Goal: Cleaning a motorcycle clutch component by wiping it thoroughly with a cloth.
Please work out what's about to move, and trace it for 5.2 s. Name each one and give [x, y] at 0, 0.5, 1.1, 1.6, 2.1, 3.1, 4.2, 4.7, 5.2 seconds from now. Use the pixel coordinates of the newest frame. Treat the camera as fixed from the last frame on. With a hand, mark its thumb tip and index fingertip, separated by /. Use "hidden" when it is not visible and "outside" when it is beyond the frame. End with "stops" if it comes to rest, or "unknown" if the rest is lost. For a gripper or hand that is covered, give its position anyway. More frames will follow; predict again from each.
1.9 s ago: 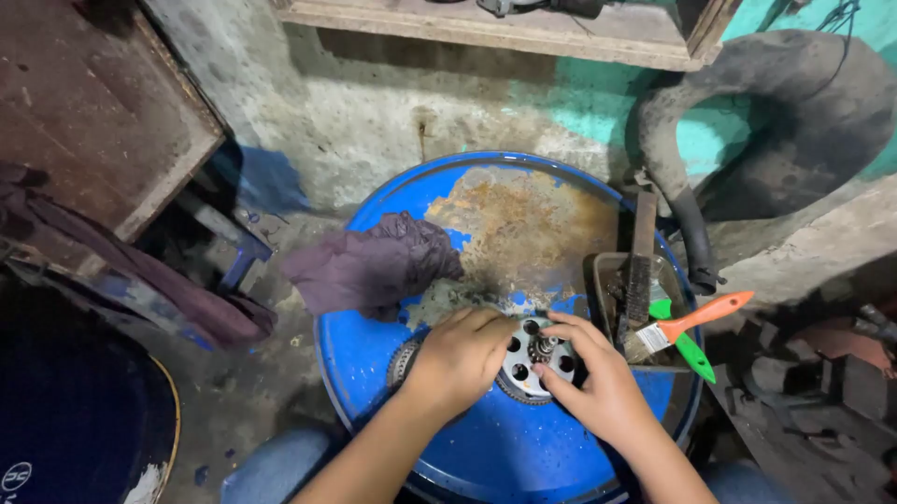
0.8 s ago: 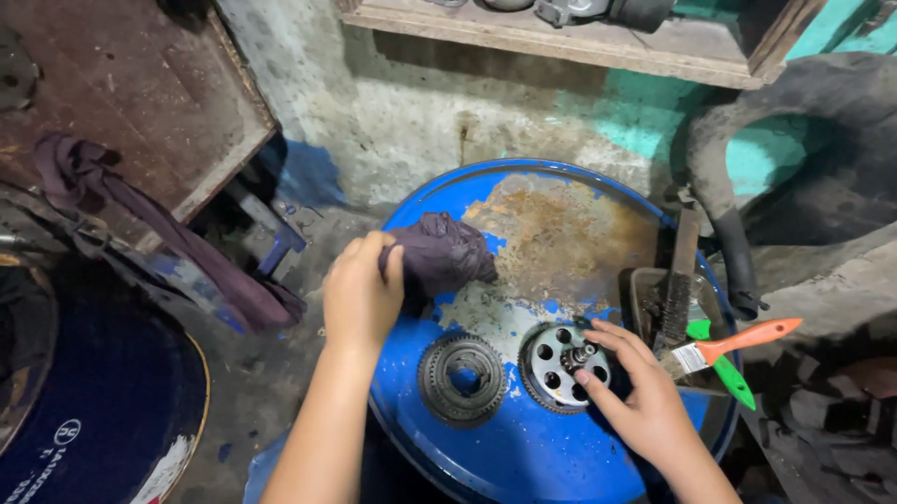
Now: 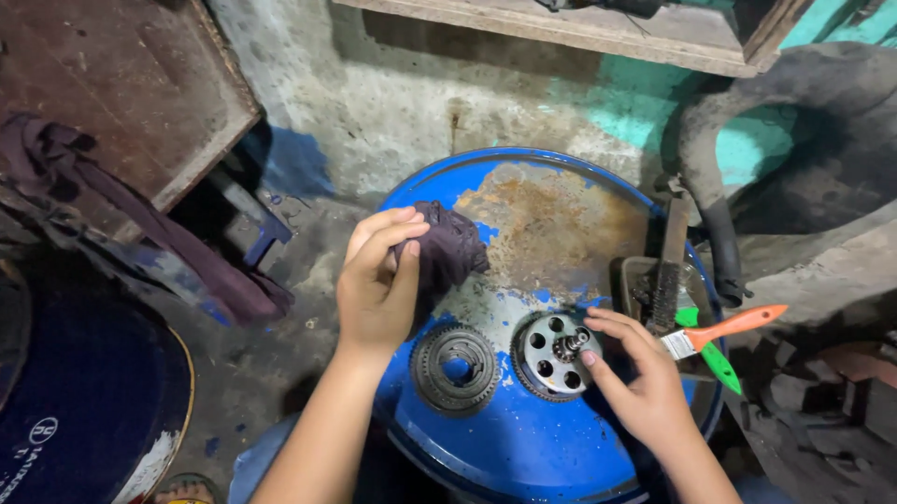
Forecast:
silver perforated clutch housing: [559, 351] [560, 354] [564, 355] [567, 346] [654, 346] [371, 274] [385, 283] stops
large gear with splined shaft: [555, 360] [555, 360] [555, 360] [555, 360] [555, 360] [555, 360] [579, 353] stops
left hand: [410, 244]/[423, 229] [485, 313]/[507, 289] [485, 310]/[503, 289] [493, 316]/[506, 295] [442, 292]/[459, 265] [297, 258]/[362, 235] [317, 263]/[381, 228] [327, 262]/[386, 227] [328, 264]/[388, 227]
right hand: [587, 352]/[584, 326] [544, 394]/[570, 305] [550, 394]/[574, 306] [550, 386]/[590, 300] [670, 410]/[682, 303] [590, 340]/[602, 314] [596, 343]/[593, 335] [481, 403]/[508, 333] [460, 395]/[485, 346]

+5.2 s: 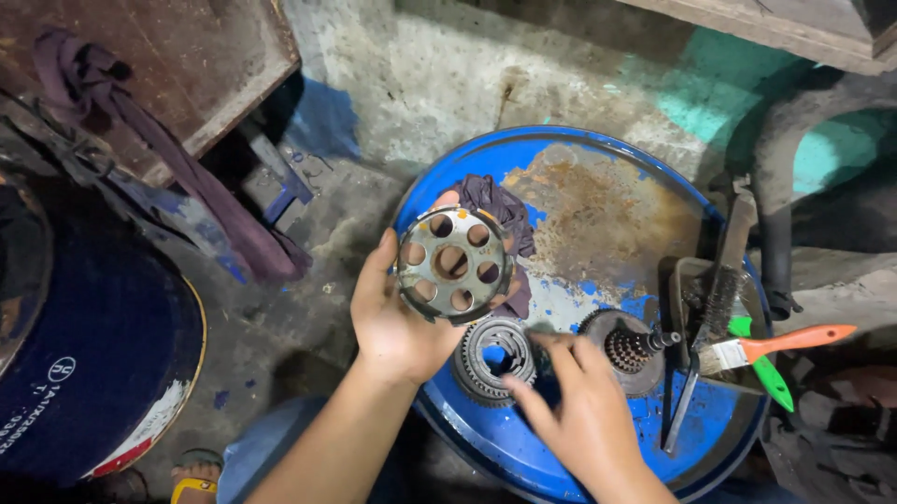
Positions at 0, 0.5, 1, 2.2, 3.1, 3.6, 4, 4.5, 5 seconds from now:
silver perforated clutch housing: [451, 262] [456, 267] [428, 263] [529, 335] [564, 318] [596, 336] [595, 341] [596, 346] [573, 343]
dark purple wiping cloth: [500, 224] [499, 225] [544, 234] [516, 260] [523, 246] [522, 252] [523, 253] [537, 248] [540, 247]
left hand: [392, 232]/[456, 198] [400, 237]/[460, 202] [359, 237]/[423, 201] [486, 302]/[536, 280] [538, 299]/[570, 267] [586, 314]/[609, 281] [589, 320]/[615, 293] [591, 326]/[613, 301] [563, 311]/[597, 301]
right hand: [504, 382]/[532, 334] [498, 308]/[521, 322] [652, 205]/[638, 216] [560, 454]/[581, 409] [643, 411]/[634, 411] [616, 387]/[623, 363] [617, 389]/[626, 372] [614, 392]/[613, 378] [613, 398]/[609, 385]

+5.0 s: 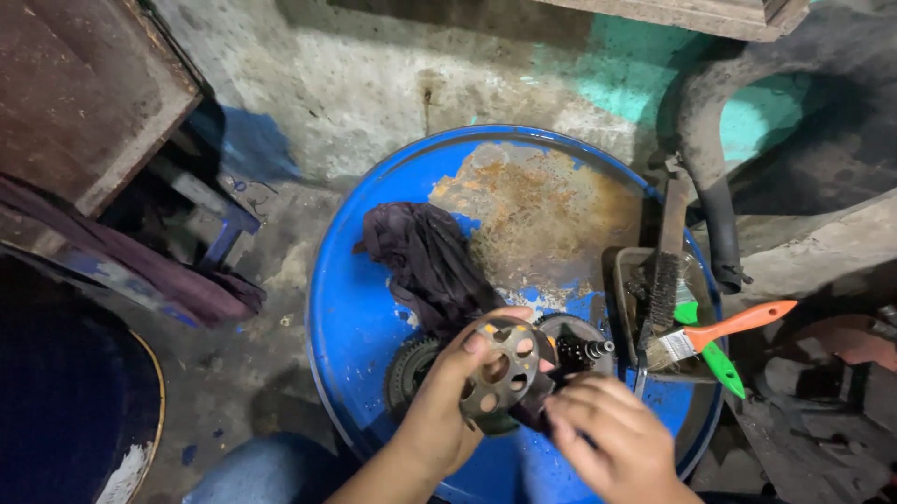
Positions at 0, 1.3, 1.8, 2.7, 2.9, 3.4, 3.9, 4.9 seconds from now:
silver perforated clutch housing: [500, 371] [507, 378] [521, 384] [543, 396] [547, 396] [527, 375] [538, 384] [538, 388]
left hand: [482, 340]/[525, 318] [493, 361]/[531, 324] [536, 406]/[559, 345] [566, 427]/[570, 350] [567, 430]/[574, 351] [538, 401]/[550, 338] [554, 410]/[563, 345] [553, 413]/[567, 346]
right hand: [551, 422]/[547, 407] [555, 429]/[552, 414] [551, 417]/[549, 401] [551, 416]/[550, 402] [554, 402]/[565, 405] [541, 414]/[523, 389] [542, 418]/[534, 405] [553, 403]/[561, 401]

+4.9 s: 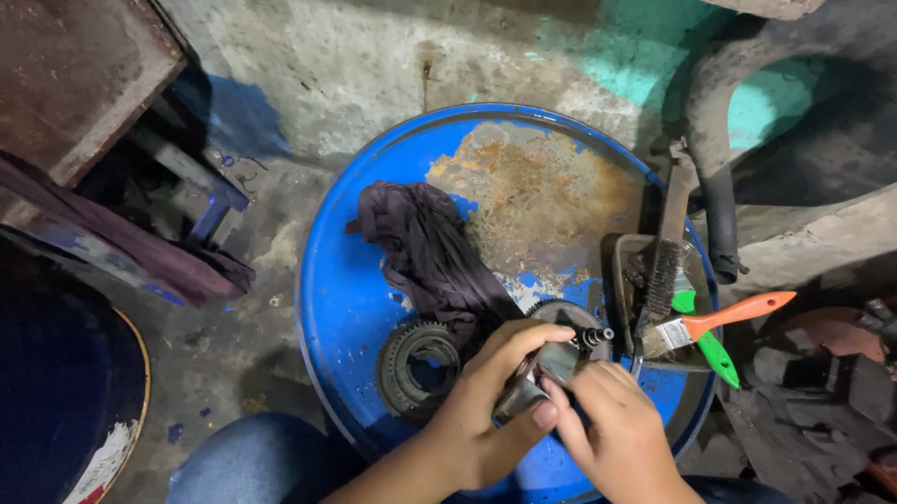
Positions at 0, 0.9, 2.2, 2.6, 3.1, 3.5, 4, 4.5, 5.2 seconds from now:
silver perforated clutch housing: [537, 378] [514, 377] [511, 372] [489, 358] [486, 352] [480, 345] [486, 349] [494, 349] [497, 350]
dark purple wiping cloth: [439, 269] [435, 270] [433, 268] [426, 261] stops
left hand: [554, 405]/[567, 336] [510, 413]/[553, 339] [494, 404]/[539, 328] [452, 354]/[494, 299] [451, 340]/[486, 293] [440, 328]/[472, 288] [447, 329]/[488, 289] [454, 329]/[497, 290] [463, 342]/[497, 297]
right hand: [548, 392]/[556, 389] [534, 412]/[525, 395] [532, 413]/[523, 397] [550, 409]/[549, 395] [534, 407]/[532, 401] [526, 407]/[523, 393] [533, 410]/[526, 398] [517, 443]/[518, 418] [540, 401]/[539, 395]

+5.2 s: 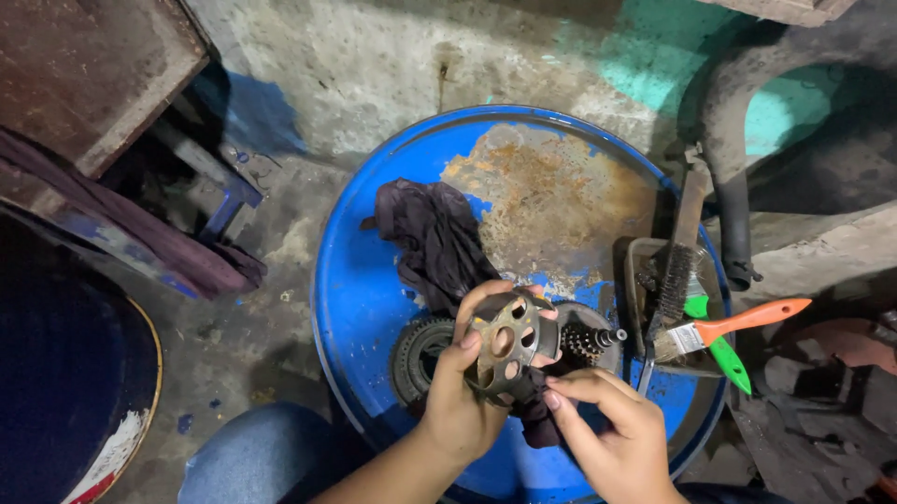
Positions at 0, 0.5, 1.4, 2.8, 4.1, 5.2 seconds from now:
silver perforated clutch housing: [509, 344] [513, 353] [520, 358] [533, 380] [523, 361] [510, 353]
left hand: [476, 335]/[509, 293] [486, 361]/[522, 307] [507, 359]/[540, 309] [526, 337]/[563, 335] [502, 318]/[547, 290] [481, 298]/[542, 291]
right hand: [549, 398]/[548, 392] [550, 396]/[546, 394] [572, 380]/[569, 374] [586, 368]/[583, 359] [610, 361]/[610, 345] [560, 401]/[556, 389]

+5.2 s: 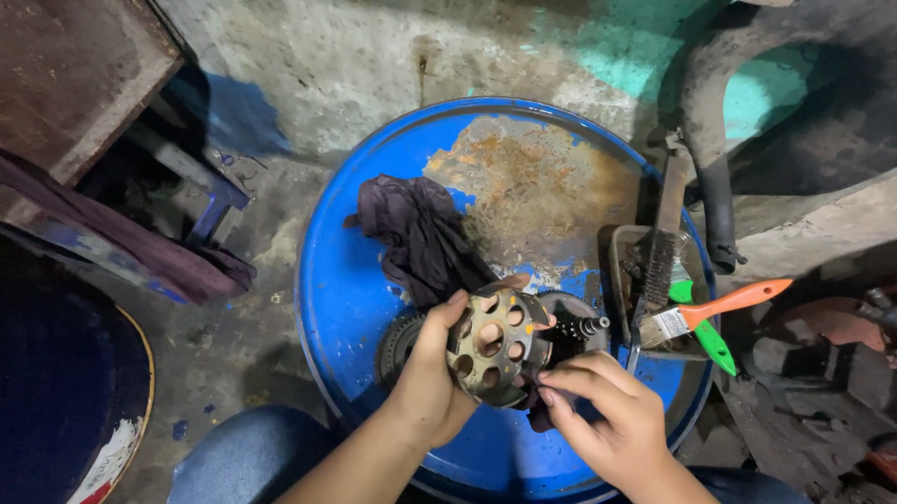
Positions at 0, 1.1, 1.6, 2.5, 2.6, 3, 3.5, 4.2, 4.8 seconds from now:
silver perforated clutch housing: [496, 344] [500, 360] [502, 358] [495, 350] [496, 354] [532, 360] [530, 364] [503, 364] [495, 364]
left hand: [465, 290]/[527, 281] [480, 314]/[537, 310] [484, 312]/[542, 306] [469, 304]/[527, 292] [477, 314]/[534, 298] [527, 354]/[558, 313] [531, 348]/[555, 315] [489, 311]/[537, 319] [481, 304]/[535, 321]
right hand: [547, 390]/[543, 378] [544, 404]/[534, 391] [554, 381]/[548, 372] [557, 377]/[553, 362] [557, 374]/[556, 363] [536, 399]/[536, 373] [535, 396]/[539, 414] [576, 367]/[570, 356] [555, 386]/[549, 371]

